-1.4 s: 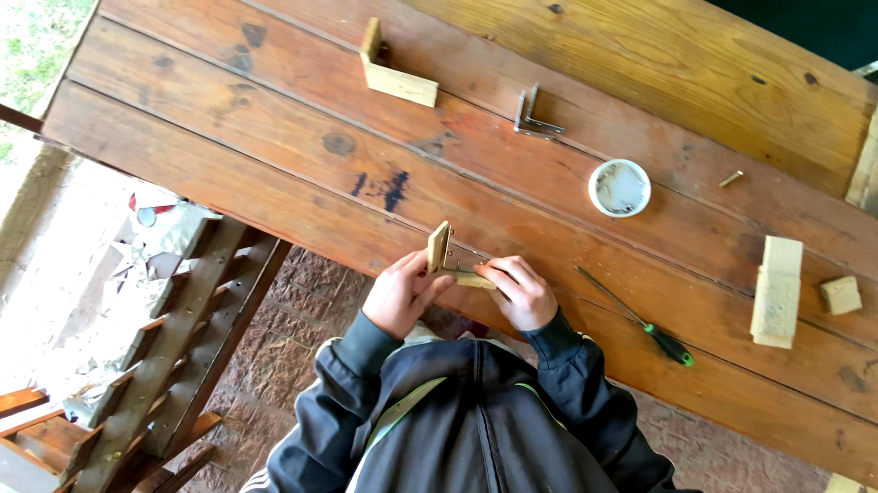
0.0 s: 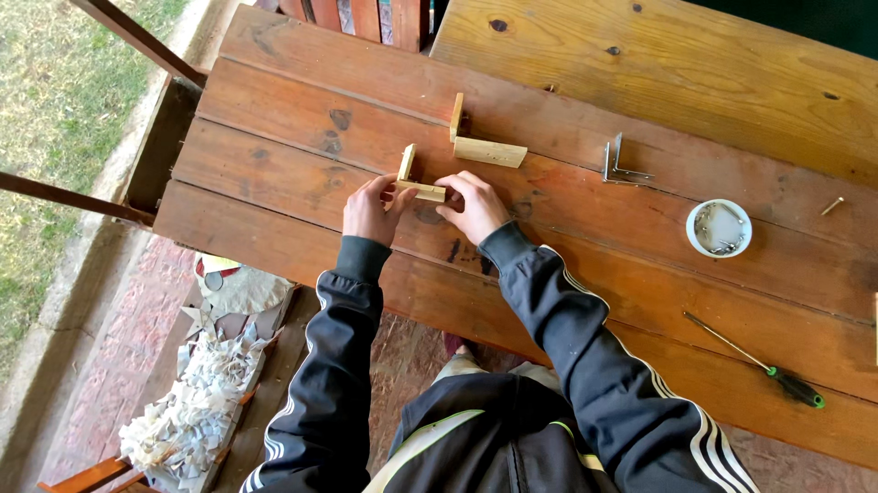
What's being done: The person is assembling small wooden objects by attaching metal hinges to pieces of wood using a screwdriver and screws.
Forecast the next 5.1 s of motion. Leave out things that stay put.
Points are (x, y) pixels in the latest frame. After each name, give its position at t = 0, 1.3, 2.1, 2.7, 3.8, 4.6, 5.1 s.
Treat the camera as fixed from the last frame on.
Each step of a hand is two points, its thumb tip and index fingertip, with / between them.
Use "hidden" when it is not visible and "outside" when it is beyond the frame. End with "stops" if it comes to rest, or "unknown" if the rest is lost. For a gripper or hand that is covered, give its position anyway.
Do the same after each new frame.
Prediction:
short rectangular wood piece: hidden outside outside (771, 338) (656, 320) (676, 318) (670, 322)
metal L-bracket: (616, 170) (616, 170) (616, 170) (616, 170) (616, 170) (728, 268) (790, 314)
left hand: (416, 193)/(399, 182) (660, 365)/(652, 348) (706, 367)/(702, 345) (722, 339)/(718, 318) (616, 216)/(609, 224) (646, 257)/(657, 255) (652, 303)/(653, 294)
right hand: (442, 213)/(438, 187) (811, 305)/(839, 290) (838, 321)/outside (739, 372)/(778, 319) (672, 350)/(685, 304) (729, 316)/(742, 286) (734, 307)/(737, 302)

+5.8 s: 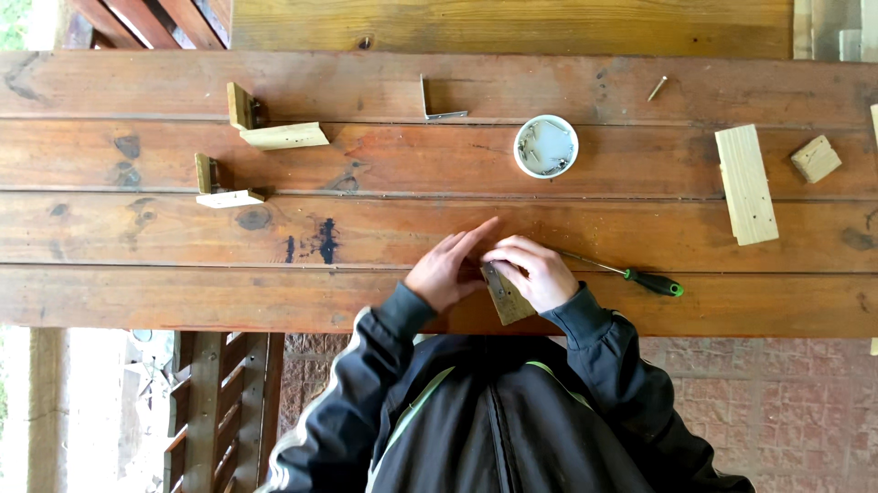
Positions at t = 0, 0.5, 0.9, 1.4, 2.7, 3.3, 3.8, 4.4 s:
short rectangular wood piece: (508, 293) (518, 310) (513, 295) (501, 277) stops
metal L-bracket: (490, 273) (490, 281) (490, 288) stops
left hand: (481, 280)/(483, 216) (492, 298)/(535, 243) (481, 299)/(515, 244) (475, 296)/(481, 267) (462, 295)/(478, 254) (460, 298)/(473, 258) (472, 295)/(474, 286) (471, 296)/(475, 288)
right hand: (496, 263)/(490, 260) (500, 285)/(494, 282) (504, 337)/(523, 283) (505, 297)/(508, 286) (498, 293)/(504, 284) (496, 294)/(502, 286) (496, 294)/(502, 287) (503, 291)/(511, 279)

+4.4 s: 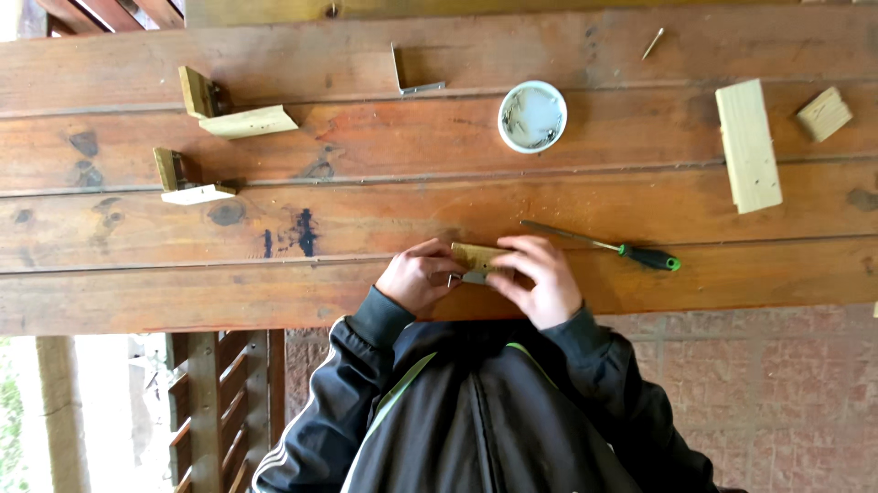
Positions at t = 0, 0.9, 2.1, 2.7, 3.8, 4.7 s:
green and black screwdriver: (619, 249) (619, 249) (619, 249) (619, 249) (619, 249) (654, 259)
small metal screw: hidden hidden hidden hidden (459, 277) (478, 271)
left hand: (457, 282)/(461, 273) (459, 280)/(460, 269) (455, 282)/(457, 266) (453, 282)/(458, 265) (454, 279)/(457, 263) (477, 280)/(473, 268)
right hand: (488, 278)/(495, 265) (526, 166)/(521, 161) (451, 282)/(451, 280) (460, 279)/(455, 278) (458, 285)/(469, 274) (695, 287)/(721, 248)

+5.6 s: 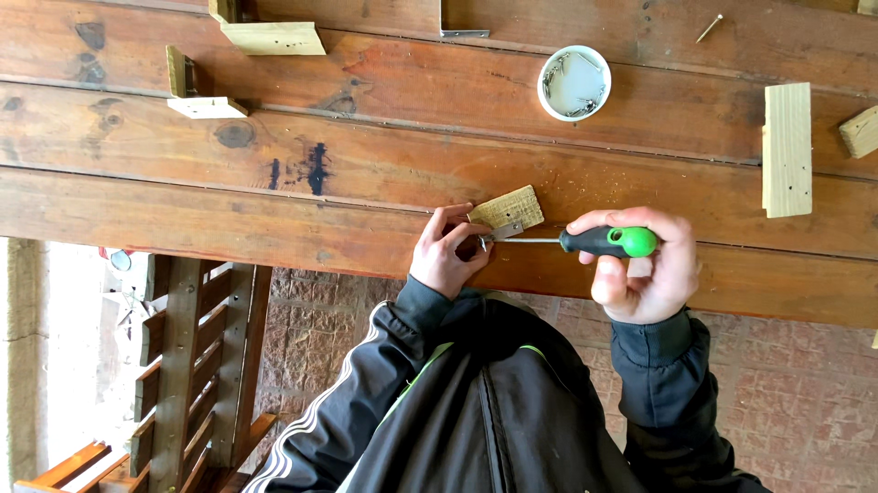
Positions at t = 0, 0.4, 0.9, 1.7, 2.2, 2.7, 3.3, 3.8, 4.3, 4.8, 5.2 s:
metal L-bracket: (501, 233) (501, 232) (484, 240) (502, 233) (500, 236) (500, 235) (497, 230) (503, 224) stops
green and black screwdriver: (562, 241) (555, 238) (521, 255) (497, 263) (492, 258) (503, 275) (675, 234) (662, 240) (664, 232) stops
left hand: (492, 245)/(489, 232) (489, 246)/(488, 232) (488, 246)/(485, 231) (496, 252)/(490, 233) (492, 248)/(488, 234) (494, 246)/(486, 232) (485, 238)/(491, 218) (510, 235)/(514, 205) (506, 234)/(513, 219) (509, 235)/(513, 219) (517, 237)/(515, 219)
right hand: (591, 251)/(611, 208) (577, 248)/(600, 201) (518, 263)/(505, 233) (493, 294)/(462, 274) (493, 304)/(478, 278) (501, 309)/(486, 292) (713, 256)/(741, 244) (658, 272)/(674, 260) (608, 237)/(612, 225) (515, 232)/(522, 221) (515, 233)/(524, 222)

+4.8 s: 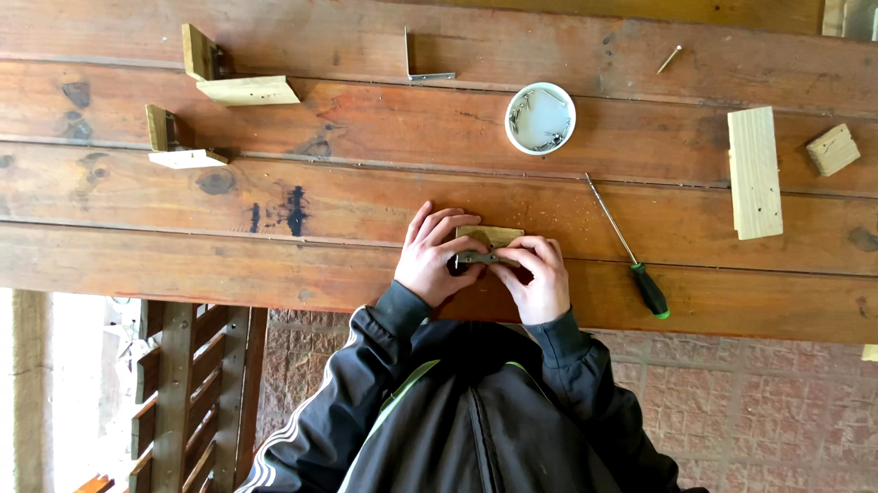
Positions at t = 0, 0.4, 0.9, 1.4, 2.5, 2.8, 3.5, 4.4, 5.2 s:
right hand: (486, 264)/(492, 253) (486, 265)/(493, 254) (543, 202)/(542, 189) (552, 131)/(550, 127) (503, 262)/(499, 259) (490, 263)/(488, 256) (495, 269)/(487, 258) (493, 261)/(493, 257) (607, 279)/(630, 253)

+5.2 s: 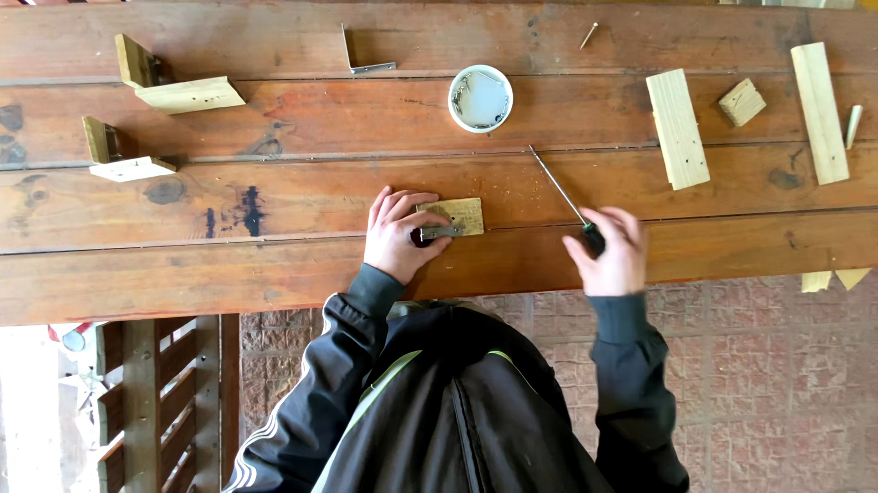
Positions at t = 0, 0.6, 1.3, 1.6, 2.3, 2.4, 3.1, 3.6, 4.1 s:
green and black screwdriver: (583, 222) (624, 223) (490, 217) (445, 228) (440, 226) (444, 230) (437, 239) (445, 243) (468, 246)
right hand: (563, 240)/(580, 212) (644, 221)/(670, 211) (515, 192)/(532, 184) (468, 230)/(490, 195) (483, 242)/(477, 175) (512, 250)/(480, 216) (479, 254)/(475, 222) (492, 255)/(474, 238) (505, 262)/(497, 236)

